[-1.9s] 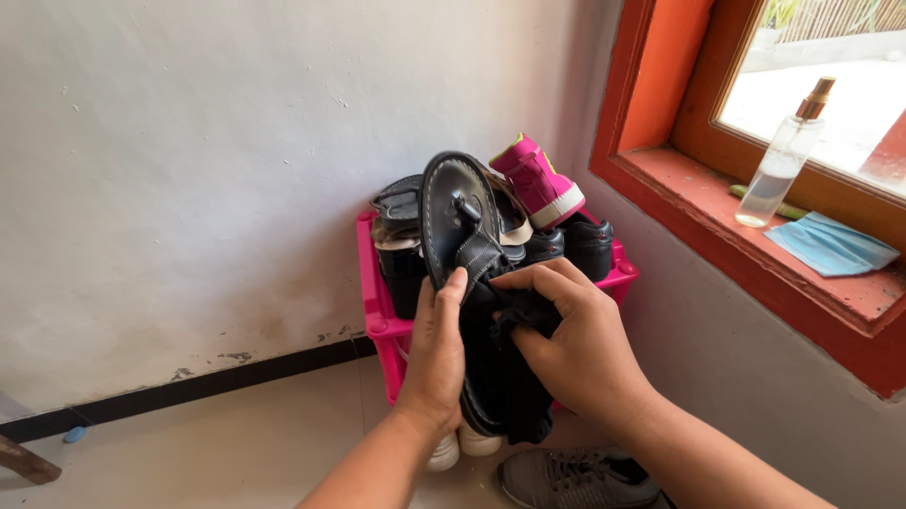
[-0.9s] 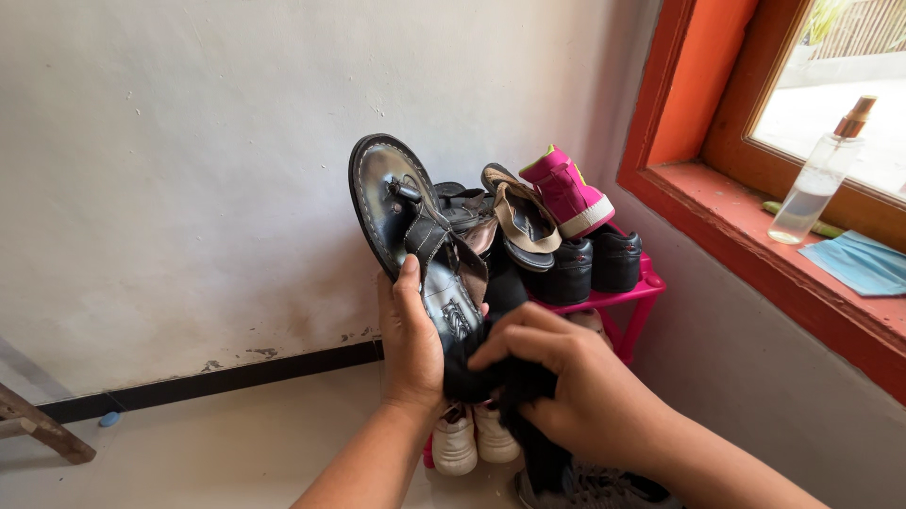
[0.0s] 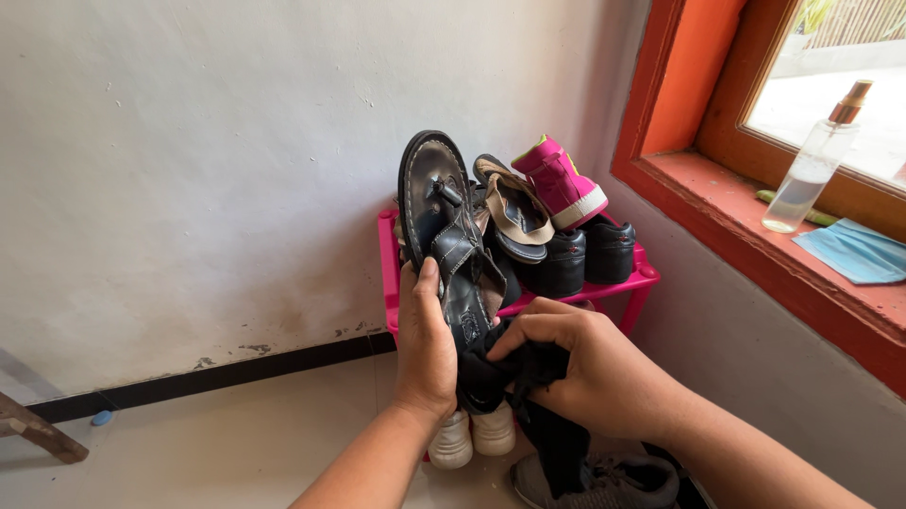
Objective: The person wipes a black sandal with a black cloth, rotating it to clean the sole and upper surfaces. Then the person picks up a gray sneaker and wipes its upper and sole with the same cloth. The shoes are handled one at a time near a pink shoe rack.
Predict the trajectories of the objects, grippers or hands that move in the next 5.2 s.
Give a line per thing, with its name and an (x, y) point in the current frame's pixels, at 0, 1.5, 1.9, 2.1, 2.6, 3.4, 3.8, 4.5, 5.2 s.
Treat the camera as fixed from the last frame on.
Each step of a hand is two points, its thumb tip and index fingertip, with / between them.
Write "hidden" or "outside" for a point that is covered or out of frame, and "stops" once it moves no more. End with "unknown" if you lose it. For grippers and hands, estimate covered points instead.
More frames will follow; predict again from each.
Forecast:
black leather thong sandal: (453, 266) (466, 275) (477, 265) (497, 269) (452, 256) (460, 259) (473, 267) (480, 274) (484, 285)
black cloth: (529, 393) (546, 389) (536, 401) (531, 372) (535, 412) (544, 382) (538, 392) (546, 405) (545, 398)
left hand: (423, 262)/(449, 243) (436, 259)/(463, 249) (458, 265)/(475, 258) (486, 281)/(498, 272) (426, 255)/(448, 250) (428, 257)/(457, 241) (441, 264)/(475, 258) (444, 269)/(475, 255) (435, 273)/(491, 267)
right hand: (536, 395)/(497, 355) (549, 381)/(514, 343) (534, 367)/(518, 324) (538, 325)/(532, 298) (530, 391)/(517, 349) (546, 365)/(530, 320) (541, 371)/(525, 323) (544, 389)/(518, 345) (548, 386)/(517, 333)

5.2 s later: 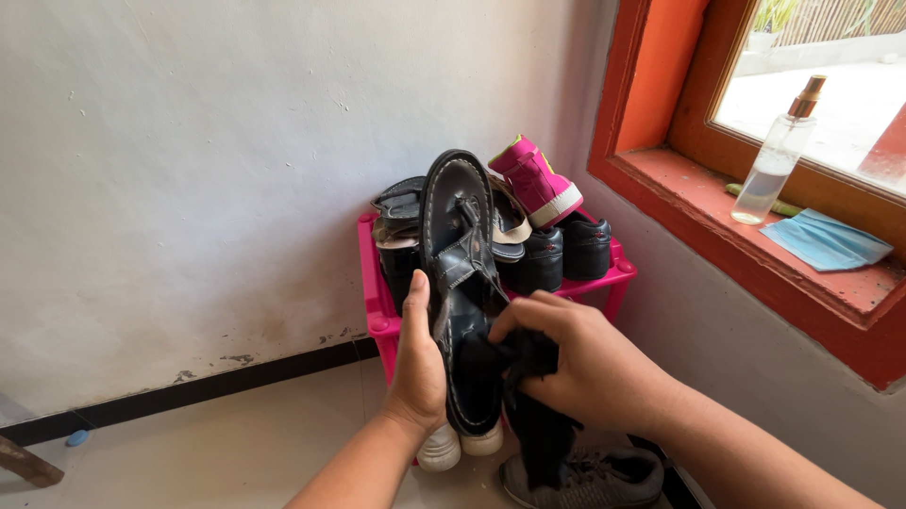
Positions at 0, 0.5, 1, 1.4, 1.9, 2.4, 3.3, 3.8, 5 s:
black leather thong sandal: (464, 286) (465, 286) (461, 286) (461, 287) (461, 289) (455, 286) (457, 287) (442, 280) (501, 313)
black cloth: (527, 396) (521, 389) (540, 382) (570, 393) (586, 399) (571, 398) (513, 385) (501, 388) (597, 247)
left hand: (414, 276)/(471, 267) (431, 296)/(468, 270) (434, 285)/(466, 273) (435, 272)/(476, 273) (455, 307)/(464, 282) (435, 293)/(486, 294) (425, 285)/(472, 277) (407, 286)/(461, 280) (471, 304)/(523, 324)
right hand: (529, 384)/(498, 332) (530, 404)/(459, 305) (541, 385)/(495, 323) (538, 361)/(519, 307) (551, 373)/(522, 304) (557, 377)/(506, 298) (508, 380)/(490, 329) (504, 382)/(477, 332) (594, 266)/(589, 216)

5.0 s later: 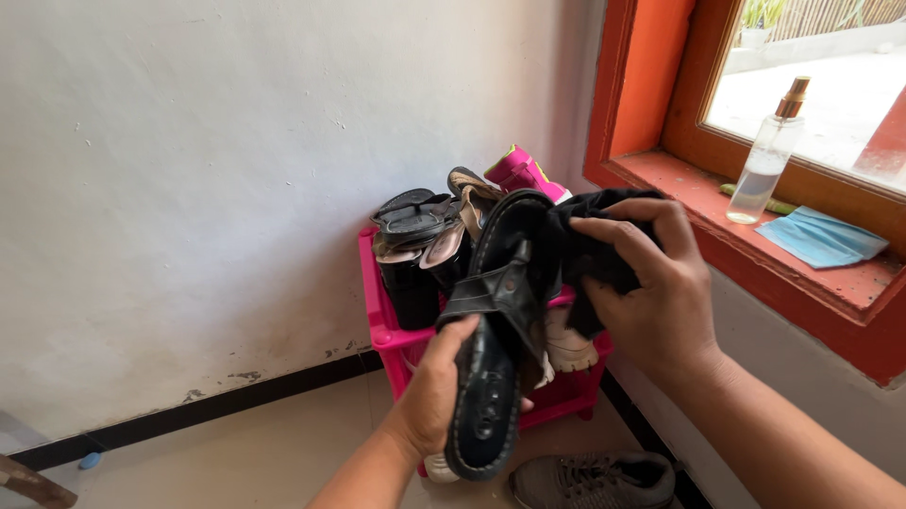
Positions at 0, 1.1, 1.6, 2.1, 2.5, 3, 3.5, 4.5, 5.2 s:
black leather thong sandal: (498, 322) (498, 329) (496, 371) (498, 374) (507, 344) (486, 326) (496, 342) (377, 283) (442, 278)
black cloth: (592, 254) (584, 276) (545, 277) (540, 281) (584, 263) (556, 332) (576, 287) (533, 363) (545, 405)
left hand: (468, 314)/(521, 332) (475, 308)/(513, 331) (495, 348)/(514, 351) (490, 341)/(508, 358) (490, 333)/(515, 344) (456, 304)/(504, 327) (477, 316)/(511, 335) (353, 277)/(398, 260) (413, 279)/(426, 274)
right hand: (590, 273)/(582, 224) (584, 285)/(570, 244) (564, 334)/(523, 297) (573, 332)/(524, 291) (594, 282)/(577, 235) (555, 338)/(546, 294) (583, 297)/(574, 249) (534, 338)/(519, 306) (503, 332)/(520, 279)

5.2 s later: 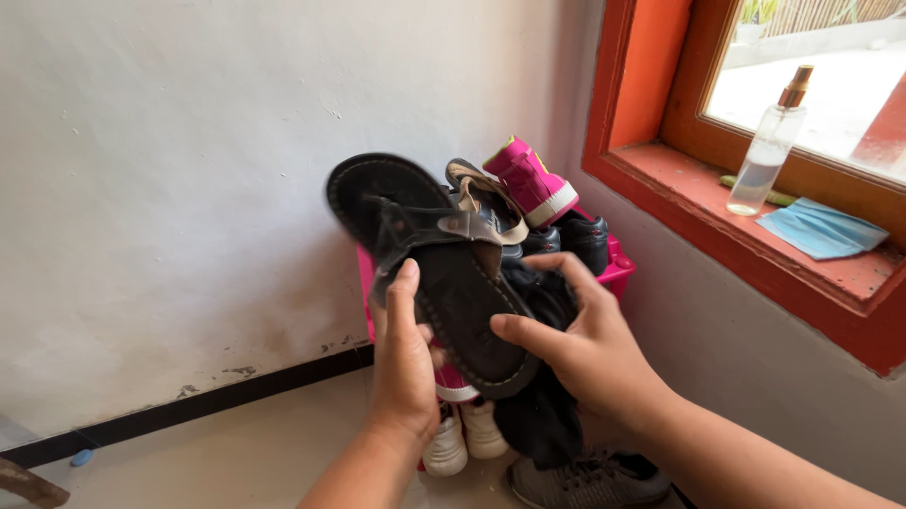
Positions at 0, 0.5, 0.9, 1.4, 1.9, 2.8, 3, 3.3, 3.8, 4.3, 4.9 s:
black leather thong sandal: (436, 271) (407, 273) (466, 320) (493, 326) (504, 330) (393, 146) (385, 150) (395, 182) (422, 198) stops
black cloth: (541, 396) (490, 353) (527, 254) (566, 261) (583, 294) (580, 306) (584, 307) (589, 304) (637, 305) (642, 282) (611, 287)
gray knit sneaker: (592, 481) (592, 481) (592, 481) (592, 481) (592, 481) (592, 481) (592, 481) (592, 481) (592, 481) (592, 481) (489, 380)
left hand: (406, 273)/(420, 268) (427, 281)/(453, 284) (462, 340)/(484, 326) (480, 366)/(501, 348) (490, 372)/(508, 378) (457, 162)/(394, 181) (450, 179)/(398, 182) (437, 186)/(397, 194) (474, 269)/(464, 262) (555, 324)/(552, 312) (501, 407)/(517, 364)
right hand: (498, 325)/(514, 271) (453, 388)/(460, 303) (546, 315)/(500, 263) (581, 279)/(538, 238) (578, 260)/(568, 224) (572, 265)/(563, 236) (577, 265)/(566, 238) (586, 262)/(578, 233) (632, 270)/(622, 239) (615, 243)/(595, 208) (581, 242)/(554, 208)

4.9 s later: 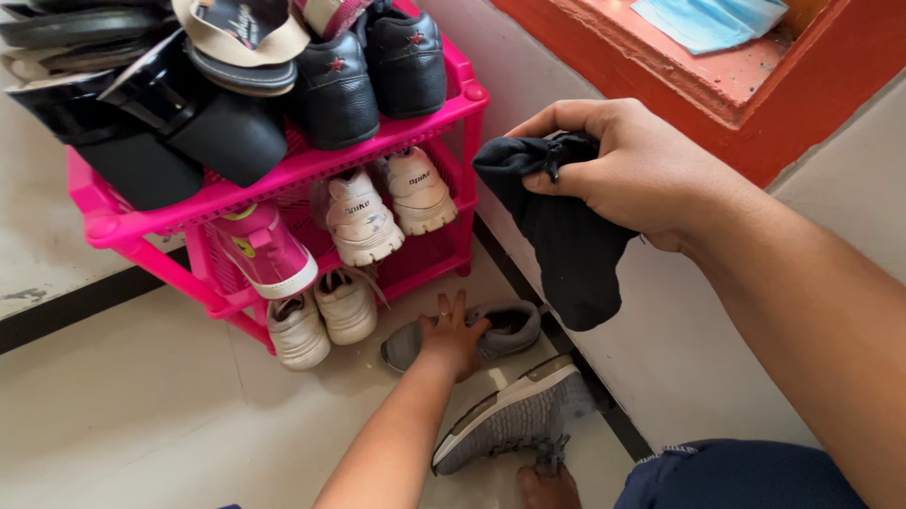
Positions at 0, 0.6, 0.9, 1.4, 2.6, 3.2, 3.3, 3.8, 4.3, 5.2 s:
black cloth: (563, 233) (522, 229) (548, 185) (575, 211) (477, 278) (488, 276) (527, 248) (525, 307) (528, 264) (574, 211)
gray knit sneaker: (464, 336) (438, 317) (469, 350) (433, 297) (439, 337) (452, 321) (456, 320) (464, 302) (454, 296) (458, 306)
left hand: (475, 362)/(491, 320) (439, 323)/(433, 289) (482, 334)/(479, 289) (438, 280)/(403, 261) (433, 301)/(411, 286) (447, 288)/(431, 275) (459, 291)/(436, 279) (461, 267)/(444, 265) (449, 261)/(429, 260) (432, 278)/(428, 276)
right hand: (531, 186)/(505, 151) (495, 185)/(475, 149) (531, 140)/(518, 98) (572, 174)/(563, 126) (496, 336)/(460, 278) (507, 335)/(470, 269) (546, 283)/(516, 228) (542, 340)/(514, 273) (544, 302)/(522, 237) (597, 262)/(555, 218)

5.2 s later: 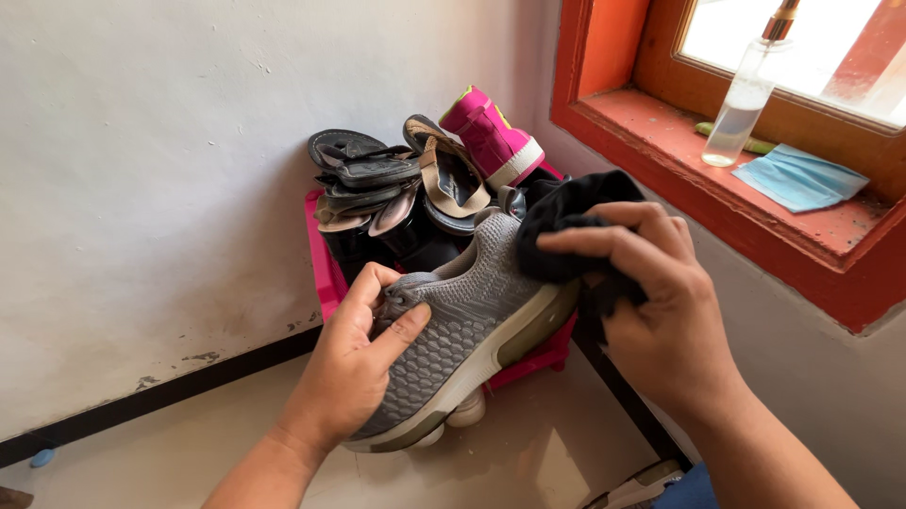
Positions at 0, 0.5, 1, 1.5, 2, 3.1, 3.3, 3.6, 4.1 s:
black cloth: (580, 233) (539, 377) (560, 344) (576, 288) (498, 380) (632, 359) (613, 366) (584, 353) (532, 339)
gray knit sneaker: (456, 334) (456, 302) (451, 330) (442, 353) (428, 353) (445, 304) (431, 313) (406, 323) (401, 317)
left hand: (427, 308)/(422, 304) (374, 277)/(387, 268) (389, 290)/(400, 287) (410, 306)/(409, 308) (428, 316)/(406, 311) (366, 331)/(347, 229) (381, 333)/(356, 240) (389, 318)/(352, 270) (402, 338)/(354, 276)
right hand: (607, 287)/(560, 242) (538, 313)/(521, 270) (565, 290)/(555, 247) (594, 282)/(570, 231) (507, 391)/(464, 294) (601, 297)/(598, 303) (578, 307)/(566, 307) (591, 293)/(566, 264) (546, 343)/(507, 278)

